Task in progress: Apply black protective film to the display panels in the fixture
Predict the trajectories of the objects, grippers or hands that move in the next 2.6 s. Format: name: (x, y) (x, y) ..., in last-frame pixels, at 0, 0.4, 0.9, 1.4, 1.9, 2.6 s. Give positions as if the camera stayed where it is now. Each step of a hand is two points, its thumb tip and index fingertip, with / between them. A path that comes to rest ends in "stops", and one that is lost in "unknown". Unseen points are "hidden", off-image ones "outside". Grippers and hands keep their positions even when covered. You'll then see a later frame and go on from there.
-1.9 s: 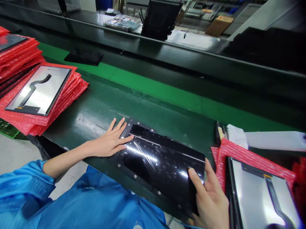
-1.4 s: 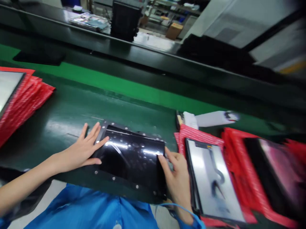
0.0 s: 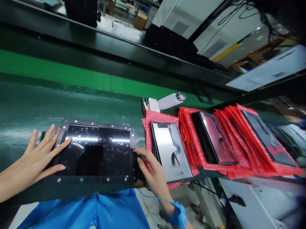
display panel with black face and silver back: (98, 151) (96, 150) (94, 152) (98, 156) (107, 152) (101, 150)
left hand: (63, 157)/(71, 138) (60, 163)/(70, 140) (63, 160)/(71, 139) (77, 146)/(76, 122) (78, 152)/(73, 124) (68, 170)/(65, 144)
right hand: (139, 158)/(135, 147) (130, 172)/(135, 138) (127, 170)/(133, 141) (135, 141)/(129, 130) (139, 141)/(130, 129) (110, 131)/(101, 124)

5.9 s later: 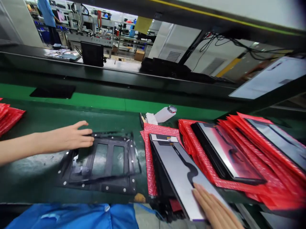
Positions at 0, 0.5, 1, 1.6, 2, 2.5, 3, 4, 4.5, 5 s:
display panel with black face and silver back: (186, 178) hidden hidden (113, 166) (113, 166) (114, 166) (114, 165) (99, 168) (99, 163) (97, 164)
clear glass with black border: hidden (96, 160) (86, 158) hidden hidden hidden hidden hidden hidden hidden

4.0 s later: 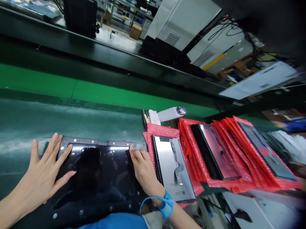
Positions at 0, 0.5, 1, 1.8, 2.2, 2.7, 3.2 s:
display panel with black face and silver back: (96, 177) (96, 184) (96, 177) (100, 176) (98, 166) (97, 177) (101, 181)
left hand: (73, 169)/(73, 144) (63, 180)/(67, 154) (54, 190)/(65, 162) (73, 165)/(73, 146) (72, 162)/(75, 142) (65, 169)/(68, 148) (48, 199)/(61, 170)
right hand: (135, 159)/(127, 145) (141, 181)/(133, 167) (131, 197)/(138, 156) (132, 147)/(133, 143) (132, 146)/(130, 142) (148, 159)/(144, 153) (134, 197)/(138, 163)

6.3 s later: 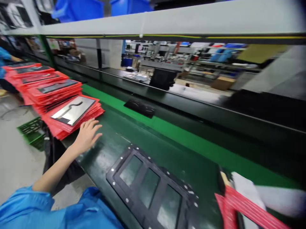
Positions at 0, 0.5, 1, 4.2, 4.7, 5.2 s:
display panel with black face and silver back: outside outside outside hidden hidden (166, 208)
left hand: (101, 134)/(102, 127) (106, 132)/(108, 124) (118, 139)/(124, 129) (136, 154)/(147, 172) (131, 153)/(149, 177) (123, 172)/(133, 159)

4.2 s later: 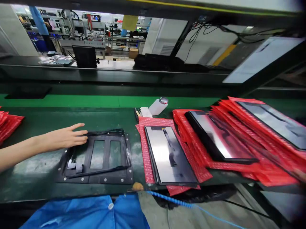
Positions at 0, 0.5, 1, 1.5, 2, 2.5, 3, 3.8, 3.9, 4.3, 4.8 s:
display panel with black face and silver back: hidden hidden (106, 160) (95, 153) (94, 152) (97, 154) (99, 154) (99, 155) stops
left hand: (75, 139)/(89, 146) (73, 142)/(92, 148) (70, 163)/(74, 145) (71, 160)/(74, 140) (71, 159)/(75, 140) (69, 153)/(75, 140) (70, 153)/(78, 142) (74, 166)/(79, 144) (74, 164)/(78, 144) (81, 149)/(80, 130) (80, 150)/(80, 131)

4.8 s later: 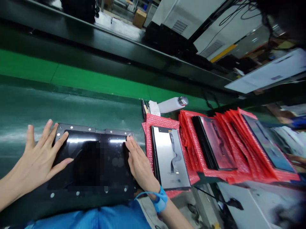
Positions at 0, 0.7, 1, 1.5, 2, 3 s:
display panel with black face and silver back: (93, 159) (93, 161) (92, 160) (96, 162) (100, 162) (98, 167)
left hand: (70, 156)/(70, 132) (49, 178)/(60, 151) (55, 177)/(63, 150) (68, 153)/(69, 132) (70, 151)/(69, 132) (64, 172)/(55, 151)
right hand: (133, 155)/(125, 140) (129, 184)/(136, 147) (126, 181)/(136, 148) (128, 137)/(132, 132) (126, 135)/(131, 132) (106, 141)/(99, 130)

